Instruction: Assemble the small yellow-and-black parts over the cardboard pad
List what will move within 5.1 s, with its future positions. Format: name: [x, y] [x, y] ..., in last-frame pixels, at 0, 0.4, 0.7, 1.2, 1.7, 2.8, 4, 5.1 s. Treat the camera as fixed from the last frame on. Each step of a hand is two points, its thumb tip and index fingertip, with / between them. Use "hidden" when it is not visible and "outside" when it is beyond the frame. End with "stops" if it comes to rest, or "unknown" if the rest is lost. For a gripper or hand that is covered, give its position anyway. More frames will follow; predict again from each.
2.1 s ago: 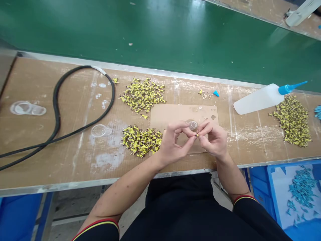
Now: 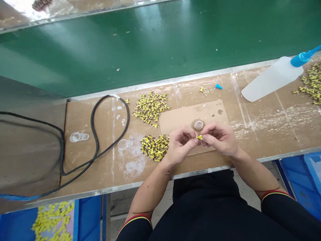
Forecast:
small yellow-and-black part: [200, 137] [194, 130] hidden hidden hidden hidden hidden hidden
small yellow-and-black part: hidden hidden hidden hidden hidden hidden [192, 139] [203, 138]
left hand: [201, 140]/[194, 140] [192, 130]/[187, 132] [142, 111]/[143, 110] [140, 113]/[141, 109] [175, 134]/[176, 128] [182, 135]/[183, 138] [186, 139]/[189, 143] [203, 140]/[204, 144]
right hand: [202, 137]/[203, 138] [207, 133]/[206, 132] [217, 121]/[215, 120] [222, 114]/[222, 116] [219, 126]/[218, 127] [220, 127]/[219, 132] [212, 124]/[207, 126] [202, 140]/[202, 140]

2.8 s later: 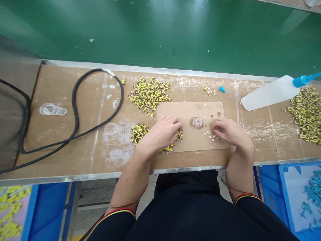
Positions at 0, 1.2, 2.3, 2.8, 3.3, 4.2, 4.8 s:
small yellow-and-black part: hidden [190, 136] [203, 137] [186, 123] [189, 120] [192, 124] [202, 131]
left hand: [178, 131]/[178, 133] [184, 134]/[186, 139] [202, 138]/[202, 142] [183, 121]/[187, 119] [186, 120]/[189, 118] [190, 124]/[195, 123] [197, 132]/[201, 134]
right hand: [215, 129]/[214, 134] [212, 125]/[207, 125] [201, 138]/[200, 138] [206, 125]/[205, 127] [203, 123]/[202, 125] [206, 125]/[205, 127] [204, 131]/[204, 133]

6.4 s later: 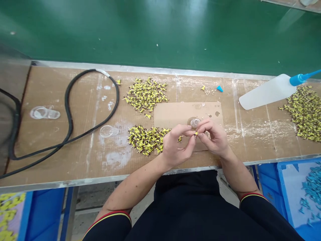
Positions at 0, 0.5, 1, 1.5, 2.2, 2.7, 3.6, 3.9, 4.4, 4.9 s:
left hand: [194, 136]/[193, 128] [198, 137]/[195, 137] [197, 138]/[194, 143] [137, 99]/[132, 100] [137, 97]/[141, 97] [147, 112]/[149, 113] [155, 129]/[156, 132] [157, 128]/[158, 130] [155, 126]/[160, 129] [153, 117]/[159, 119]
right hand: [198, 134]/[198, 135] [200, 137]/[202, 126] [200, 137]/[201, 126] [199, 138]/[198, 128] [196, 139]/[194, 141] [213, 124]/[210, 125] [209, 132]/[208, 136] stops

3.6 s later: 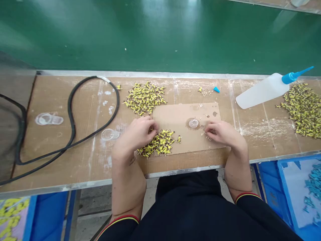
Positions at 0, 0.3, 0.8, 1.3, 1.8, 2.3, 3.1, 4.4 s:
small yellow-and-black part: hidden hidden hidden hidden hidden hidden [195, 134] [176, 118]
left hand: [154, 131]/[155, 134] [156, 129]/[158, 131] [155, 128]/[159, 131] [151, 119]/[158, 121] [162, 120]/[172, 120] [193, 135]/[195, 135] [197, 133]/[193, 139] [179, 119]/[171, 116]
right hand: [208, 132]/[207, 136] [208, 133]/[207, 136] [210, 132]/[210, 136] [208, 132]/[208, 136] [209, 130]/[208, 133] [200, 134]/[197, 136] [195, 135]/[195, 137] [198, 124]/[197, 126]

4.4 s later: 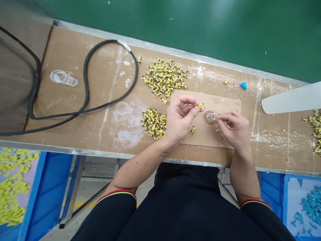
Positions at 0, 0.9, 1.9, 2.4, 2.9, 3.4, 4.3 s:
small yellow-and-black part: [201, 106] [200, 108] [217, 126] [217, 127] [217, 128] [217, 130] [217, 133]
left hand: [205, 108]/[195, 103] [203, 109]/[195, 106] [218, 129]/[216, 123] [218, 128]/[217, 127] [217, 129]/[216, 128] [215, 133]/[220, 139] [212, 138]/[217, 142]
right hand: [217, 120]/[214, 121] [217, 120]/[214, 121] [224, 126]/[223, 128] [220, 129]/[221, 132] [218, 128]/[218, 131] [216, 132]/[218, 135] [216, 133]/[220, 137]

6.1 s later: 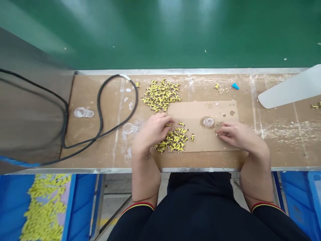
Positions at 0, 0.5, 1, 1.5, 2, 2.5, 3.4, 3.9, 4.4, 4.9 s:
left hand: [168, 126]/[173, 127] [167, 128]/[170, 129] [177, 129]/[180, 131] [178, 128]/[181, 127] [162, 116]/[164, 116] [162, 119]/[162, 118] [137, 105]/[133, 110] [162, 122]/[161, 124] [159, 122]/[158, 126] [156, 119]/[154, 120]
right hand: [219, 134]/[216, 136] [218, 134]/[217, 139] [217, 134]/[218, 139] [218, 135]/[221, 139] [219, 134]/[222, 138] [217, 134]/[218, 140] [218, 136]/[220, 142] [218, 134]/[215, 136] stops

